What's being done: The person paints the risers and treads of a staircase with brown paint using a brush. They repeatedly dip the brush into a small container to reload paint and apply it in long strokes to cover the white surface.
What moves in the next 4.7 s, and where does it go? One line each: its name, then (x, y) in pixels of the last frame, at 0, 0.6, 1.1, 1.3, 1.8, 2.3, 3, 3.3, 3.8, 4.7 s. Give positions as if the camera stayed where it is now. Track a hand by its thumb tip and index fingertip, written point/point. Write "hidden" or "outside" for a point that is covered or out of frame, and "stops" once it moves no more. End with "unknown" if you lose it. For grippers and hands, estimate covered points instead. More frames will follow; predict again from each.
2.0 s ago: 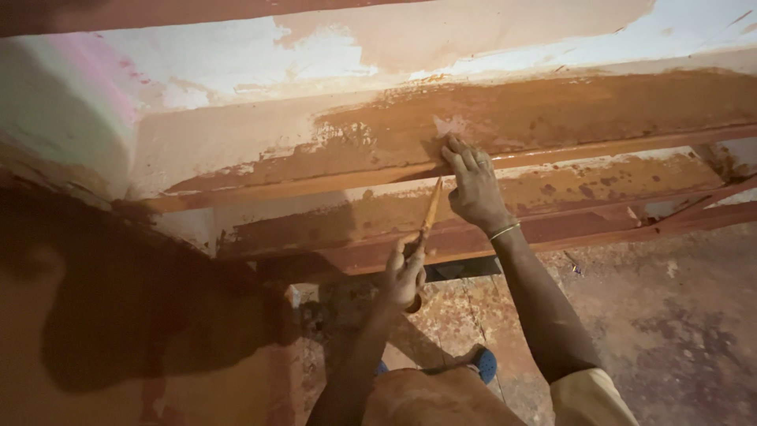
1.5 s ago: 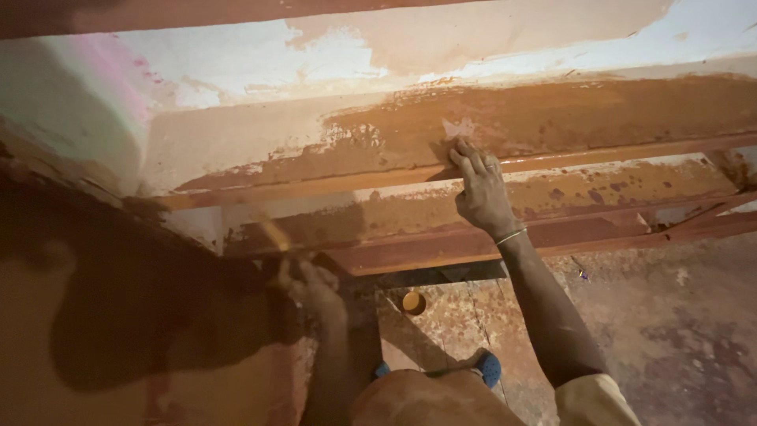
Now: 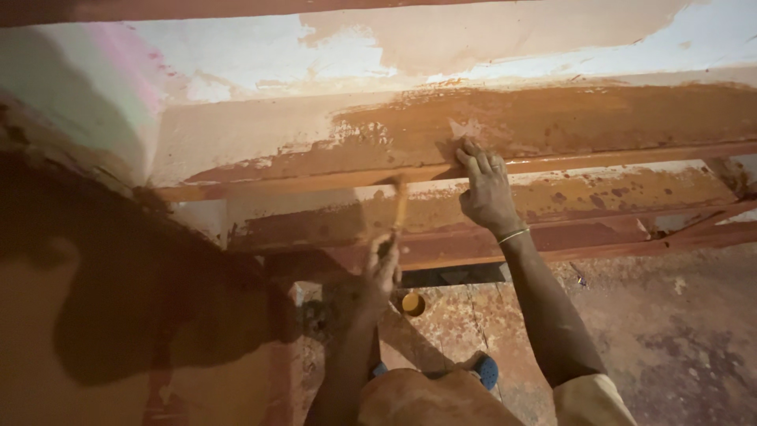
paint-covered flat brush: (396, 222) (278, 237) (408, 228) (348, 223) (322, 221) (373, 215) (304, 213) (393, 214) (338, 234) (471, 209)
left hand: (390, 245)/(393, 235) (306, 246)/(292, 239) (395, 249)/(398, 241) (359, 250)/(356, 241) (337, 244)/(330, 235) (377, 243)/(375, 231) (319, 238)/(309, 230) (389, 248)/(383, 239) (354, 251)/(342, 243) (469, 249)/(463, 244)
right hand: (471, 186)/(460, 148) (471, 188)/(461, 150) (470, 189)/(461, 151) (469, 189)/(461, 150) (469, 190)/(461, 150) (469, 187)/(459, 151) (468, 187)/(459, 150) (466, 187)/(459, 148) (476, 188)/(480, 141) (508, 197)/(519, 146)

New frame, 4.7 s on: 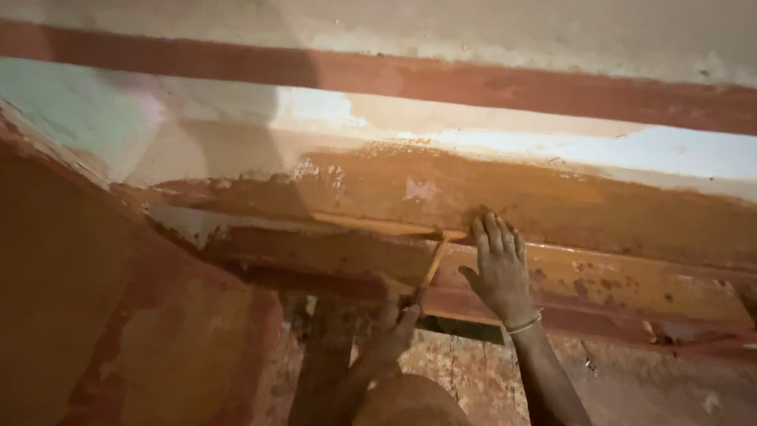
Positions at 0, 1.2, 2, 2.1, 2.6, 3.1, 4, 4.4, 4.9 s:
paint-covered flat brush: (431, 270) (429, 275) (369, 263) (425, 273) (393, 264) (321, 269) (283, 266) (403, 272) (312, 263)
left hand: (416, 311)/(415, 303) (417, 315)/(416, 292) (370, 295)/(370, 285) (409, 308)/(406, 292) (387, 302)/(386, 284) (333, 293)/(323, 278) (304, 287)/(295, 277) (391, 307)/(391, 297) (321, 288)/(316, 276)

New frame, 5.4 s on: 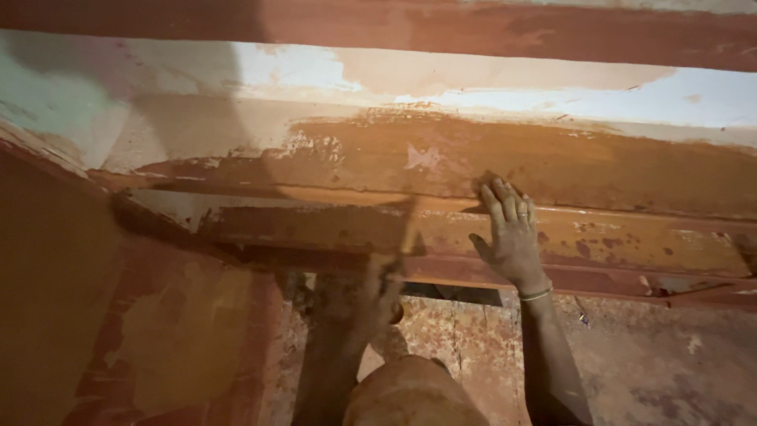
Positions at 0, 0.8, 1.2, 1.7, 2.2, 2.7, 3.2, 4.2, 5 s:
paint-covered flat brush: (407, 240) (328, 233) (436, 251) (281, 240) (429, 248) (285, 237) (426, 251) (422, 244) (311, 237)
left hand: (395, 278)/(393, 265) (340, 263)/(331, 250) (414, 286)/(418, 275) (306, 260)/(293, 248) (409, 280)/(412, 266) (301, 258)/(291, 246) (407, 277)/(410, 271) (406, 275)/(410, 270) (325, 252)/(317, 245)

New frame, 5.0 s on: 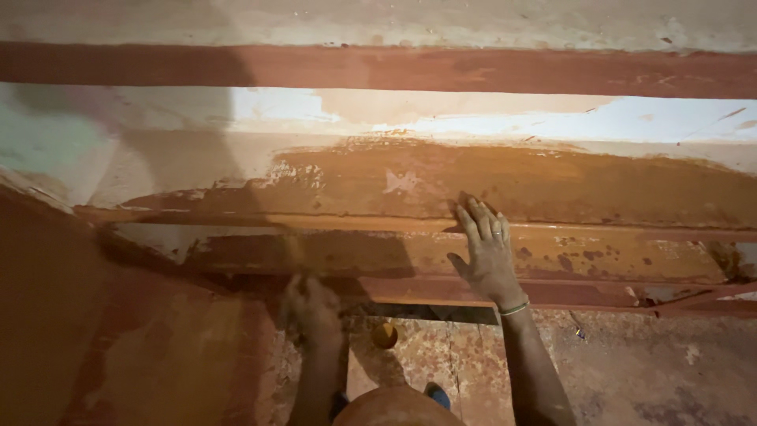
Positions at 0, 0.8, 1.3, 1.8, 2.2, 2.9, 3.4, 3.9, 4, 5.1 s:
paint-covered flat brush: (297, 263) (312, 260) (352, 258) (367, 257) (273, 260) (410, 265) (449, 282) (566, 273) (575, 272) (581, 264)
left hand: (311, 277)/(304, 271) (325, 290)/(325, 279) (366, 287)/(364, 282) (369, 290)/(369, 278) (293, 281)/(281, 272) (406, 301)/(405, 294) (430, 314)/(424, 292) (425, 276)/(425, 258) (404, 250)/(401, 228) (403, 213)/(388, 193)
right hand: (449, 256)/(461, 206) (448, 255)/(459, 205) (447, 255)/(459, 204) (448, 255)/(460, 205) (448, 256)/(462, 206) (457, 270)/(465, 248) (442, 319)/(449, 299) (547, 307)/(557, 292) (556, 296)/(568, 281) (570, 293)/(576, 279)

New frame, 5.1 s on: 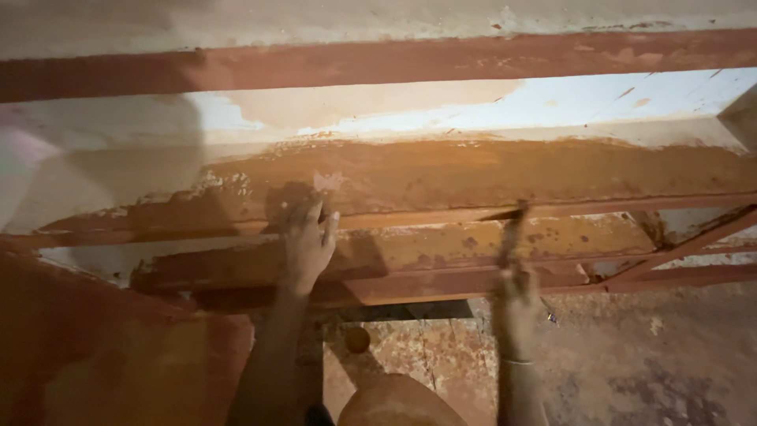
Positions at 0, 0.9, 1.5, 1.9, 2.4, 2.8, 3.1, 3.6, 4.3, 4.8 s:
paint-covered flat brush: (510, 246) (569, 246) (536, 244) (481, 243) (496, 260) (472, 248) (464, 256) (675, 248) (648, 242) (541, 243)
left hand: (335, 213)/(320, 195) (360, 218)/(342, 195) (362, 220)/(345, 198) (364, 223)/(346, 198) (368, 228)/(348, 198) (364, 227)/(344, 196) (355, 222)/(336, 193) (455, 212)/(439, 187) (454, 203)/(441, 183) (455, 198)/(440, 179)
right hand: (502, 275)/(507, 261) (557, 278)/(563, 261) (532, 280)/(536, 267) (481, 281)/(482, 267) (492, 295)/(497, 278) (471, 284)/(472, 273) (480, 290)/(476, 273) (657, 278)/(665, 262) (642, 272)/(646, 255) (560, 285)/(558, 260)

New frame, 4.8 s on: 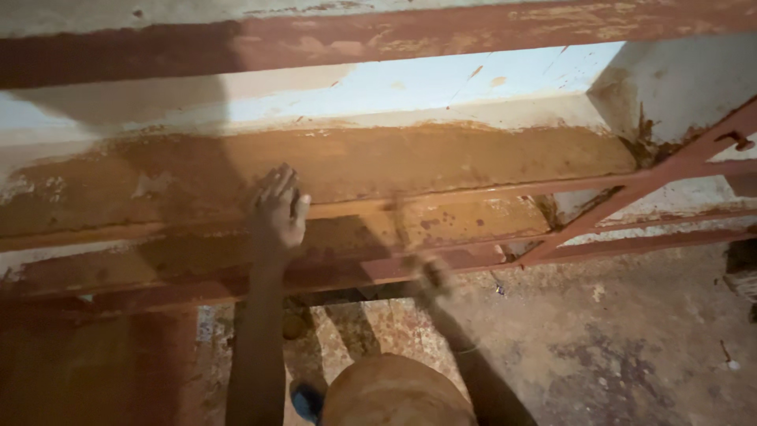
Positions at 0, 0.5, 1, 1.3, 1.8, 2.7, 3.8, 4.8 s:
paint-covered flat brush: (405, 237) (546, 231) (390, 242) (483, 222) (455, 222) (486, 223) (350, 251) (412, 233)
left hand: (305, 195)/(295, 174) (306, 196)/(293, 174) (305, 197)/(293, 174) (304, 200)/(292, 177) (306, 200)/(291, 176) (311, 204)/(292, 177) stops
right hand: (421, 279)/(421, 254) (534, 260)/(543, 244) (411, 284)/(408, 264) (493, 262)/(493, 247) (448, 266)/(451, 248) (476, 255)/(481, 247) (365, 295)/(366, 269) (421, 277)/(424, 255)

